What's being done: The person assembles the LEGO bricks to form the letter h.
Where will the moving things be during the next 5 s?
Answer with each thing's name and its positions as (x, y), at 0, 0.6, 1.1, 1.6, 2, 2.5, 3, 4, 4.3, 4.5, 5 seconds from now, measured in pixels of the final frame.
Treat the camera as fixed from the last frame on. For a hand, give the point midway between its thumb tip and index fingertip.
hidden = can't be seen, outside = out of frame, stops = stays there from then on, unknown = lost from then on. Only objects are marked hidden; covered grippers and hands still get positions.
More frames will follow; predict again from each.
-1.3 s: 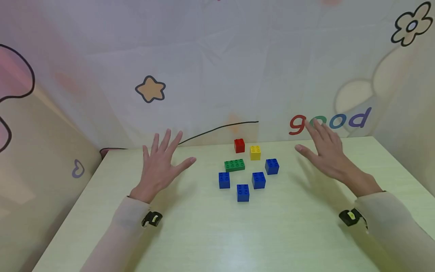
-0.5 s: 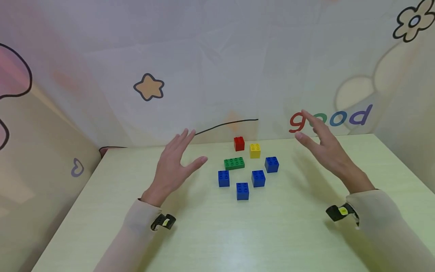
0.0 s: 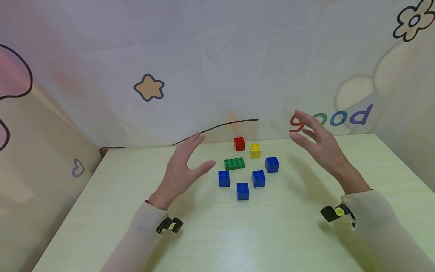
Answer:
blue square LEGO brick: (258, 178) (258, 178) (258, 178) (258, 178) (258, 178) (258, 178) (259, 178) (255, 169) (251, 171) (249, 174) (246, 179)
left hand: (212, 148) (218, 152) (227, 161) (232, 170) (239, 180) (240, 184) stops
right hand: (291, 124) (280, 133) (272, 146) (264, 160) (261, 165) (261, 170) (261, 172) (259, 165) (256, 166) (254, 168) (250, 173)

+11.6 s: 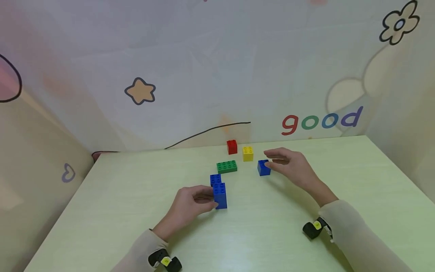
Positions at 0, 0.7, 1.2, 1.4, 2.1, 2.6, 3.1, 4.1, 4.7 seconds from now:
blue square LEGO brick: (221, 203) (216, 203) (208, 201) (205, 199) (200, 191) (199, 185) (197, 181) stops
blue square LEGO brick: (220, 192) (214, 192) (205, 190) (202, 189) (197, 181) (196, 176) (194, 171) stops
left hand: (219, 194) (214, 194) (206, 193) (204, 192) (199, 185) (198, 179) (197, 175) (190, 164) (202, 165)

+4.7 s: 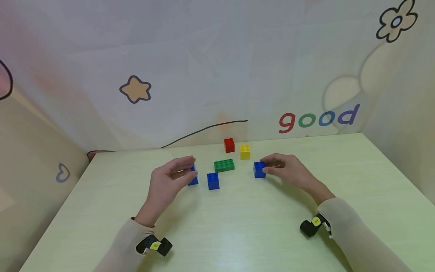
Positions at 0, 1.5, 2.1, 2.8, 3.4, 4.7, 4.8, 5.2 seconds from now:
blue square LEGO brick: (213, 181) (214, 181) (216, 183) (219, 181) (233, 170) (245, 158) (247, 158) (251, 158)
left hand: (199, 165) (215, 175) (216, 178) (218, 176) (231, 165) (243, 154) (244, 153) (248, 154)

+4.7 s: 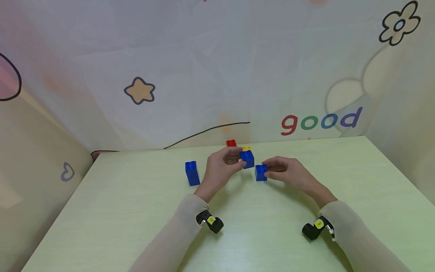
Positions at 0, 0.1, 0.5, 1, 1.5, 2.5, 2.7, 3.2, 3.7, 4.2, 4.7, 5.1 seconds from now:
blue square LEGO brick: (247, 159) (249, 159) (253, 159) (256, 159) (261, 161) stops
left hand: (245, 155) (245, 155) (250, 155) (253, 156) (257, 157) (258, 159) stops

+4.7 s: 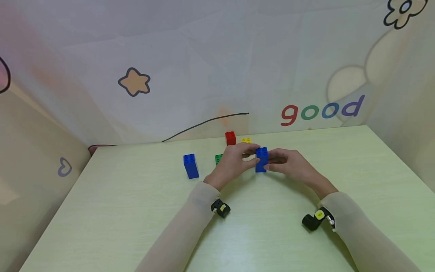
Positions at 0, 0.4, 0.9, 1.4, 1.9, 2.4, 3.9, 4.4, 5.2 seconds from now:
blue square LEGO brick: (192, 173) (192, 173) (192, 173) (192, 173) (192, 173) hidden (192, 173) (194, 173) (203, 175)
blue square LEGO brick: (190, 162) (190, 162) (190, 162) (190, 162) (190, 162) hidden (190, 162) (192, 162) (200, 164)

